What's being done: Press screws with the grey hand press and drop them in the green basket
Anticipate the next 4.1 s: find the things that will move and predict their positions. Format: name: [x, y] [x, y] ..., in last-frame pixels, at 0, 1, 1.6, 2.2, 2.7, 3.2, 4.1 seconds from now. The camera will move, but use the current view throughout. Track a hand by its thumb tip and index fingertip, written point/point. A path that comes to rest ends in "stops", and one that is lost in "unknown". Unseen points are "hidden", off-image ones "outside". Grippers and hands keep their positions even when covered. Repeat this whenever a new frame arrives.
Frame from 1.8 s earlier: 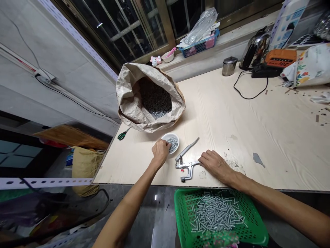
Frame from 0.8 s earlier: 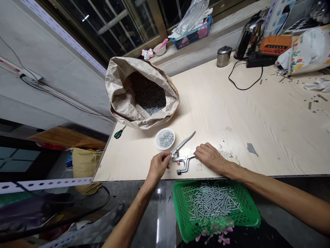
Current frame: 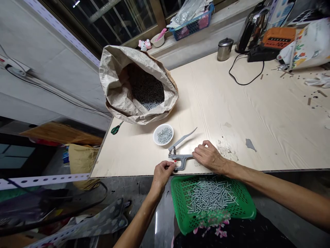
grey metal hand press: [181, 156] [183, 158] [183, 158] [193, 155] [192, 155] [182, 159] [180, 157]
left hand: [178, 163]/[175, 166] [180, 166]/[176, 171] [179, 165]/[174, 170] [195, 160]/[196, 147] [191, 157]/[190, 149] [174, 165]/[173, 168] [166, 134]/[167, 136]
right hand: [195, 152]/[197, 156] [196, 163]/[187, 143] [194, 159]/[186, 145] [201, 161]/[199, 150] [198, 160]/[200, 149] [197, 140]/[195, 141] [196, 138]/[193, 140]

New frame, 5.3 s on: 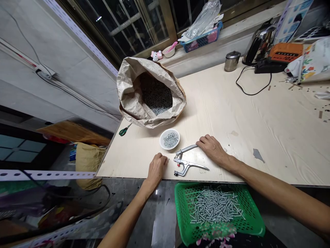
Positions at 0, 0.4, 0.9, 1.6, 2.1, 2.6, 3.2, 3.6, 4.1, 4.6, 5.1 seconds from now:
grey metal hand press: [185, 163] [185, 162] [188, 162] [188, 162] [188, 164] [187, 164] [195, 160] [198, 158] [188, 164] [187, 157] [189, 154]
small silver screw: hidden hidden [176, 165] [182, 168] [181, 172] hidden hidden hidden [181, 173] [182, 165] [184, 162]
left hand: [166, 159]/[167, 163] [164, 161]/[167, 165] [176, 165]/[176, 165] [183, 168]/[181, 171] [184, 171]/[179, 176] unknown
right hand: [202, 144]/[199, 146] [195, 162]/[195, 158] [200, 163]/[199, 167] [199, 162]/[200, 166] [198, 169]/[194, 151] [200, 168]/[193, 148] [201, 168]/[195, 149] [204, 159]/[205, 159] [202, 166]/[197, 156] [199, 154]/[199, 156] [201, 150]/[201, 151]

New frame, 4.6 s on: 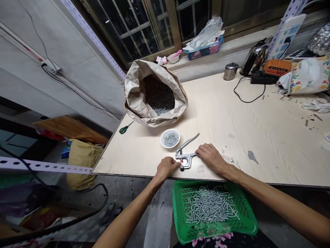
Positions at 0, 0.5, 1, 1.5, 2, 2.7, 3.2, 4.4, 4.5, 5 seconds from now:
grey metal hand press: [186, 156] [188, 153] [188, 152] [188, 152] [188, 152] [188, 154] [189, 155] [190, 161] stops
small silver screw: hidden hidden hidden hidden [171, 143] [182, 160] [183, 163] [185, 169] stops
left hand: [180, 164]/[176, 167] [180, 162]/[182, 161] [185, 168]/[188, 167] [171, 139]/[171, 140] [171, 143]/[171, 144] [182, 159]/[182, 162] [185, 162]/[182, 168] [191, 170]/[181, 174] stops
right hand: [198, 153]/[198, 155] [200, 150]/[199, 151] [201, 149]/[200, 151] [200, 148]/[199, 151] [199, 149]/[197, 150] [201, 152]/[198, 154] [201, 152]/[200, 157] [193, 149]/[192, 141] [198, 158]/[194, 139] [207, 166]/[201, 146]

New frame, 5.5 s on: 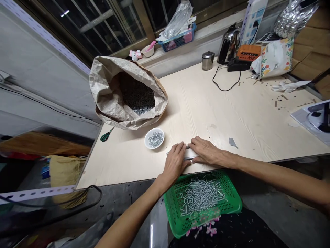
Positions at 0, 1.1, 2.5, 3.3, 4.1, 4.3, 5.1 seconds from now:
grey metal hand press: [187, 154] [176, 161] [173, 153] [173, 154] [173, 155] [173, 155] [174, 160]
small silver screw: hidden hidden [159, 147] hidden [167, 161] [167, 163] [169, 170]
left hand: [188, 160]/[188, 149] [173, 167]/[168, 174] [158, 146]/[158, 148] [158, 162]/[161, 166] [168, 160]/[167, 164] [169, 163]/[167, 167] [172, 169]/[168, 173]
right hand: [194, 159]/[191, 151] [186, 159]/[186, 158] [182, 151]/[182, 151] [182, 151]/[185, 153] [183, 152]/[186, 156] [183, 152]/[185, 156] [188, 164]/[179, 143]

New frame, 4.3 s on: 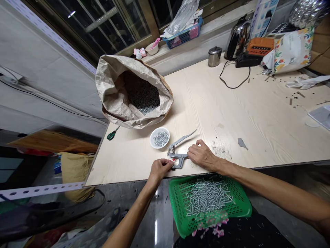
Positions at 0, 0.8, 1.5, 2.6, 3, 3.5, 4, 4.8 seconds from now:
grey metal hand press: [179, 155] [180, 160] [192, 154] [180, 160] [181, 154] [182, 152] [183, 152] [181, 150]
small silver screw: [173, 163] [175, 169] hidden hidden [176, 161] [178, 160] [177, 159] [175, 156]
left hand: [175, 162]/[173, 166] [179, 168]/[173, 172] [194, 160]/[193, 147] [170, 161]/[171, 161] [174, 160]/[176, 162] [177, 159]/[177, 159] [179, 158]/[178, 160] [174, 159]/[177, 157]
right hand: [189, 152]/[191, 156] [194, 164]/[185, 142] [197, 159]/[194, 150] [193, 134]/[191, 137] [194, 130]/[190, 132] [195, 150]/[195, 153] [195, 149]/[195, 152] [194, 146]/[193, 149]

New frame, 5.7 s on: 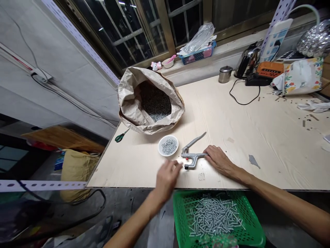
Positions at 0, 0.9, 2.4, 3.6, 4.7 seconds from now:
grey metal hand press: [192, 156] [191, 158] [192, 160] [192, 164] [198, 165]
small silver screw: hidden [164, 142] [186, 166] [188, 173] hidden
left hand: [179, 168]/[183, 165] [165, 144]/[165, 145] [188, 166]/[186, 167] [193, 171]/[188, 175] [205, 166]/[205, 150]
right hand: [206, 154]/[205, 156] [204, 156]/[202, 157] [207, 161]/[205, 164] [204, 165]/[204, 161] [207, 169]/[204, 155]

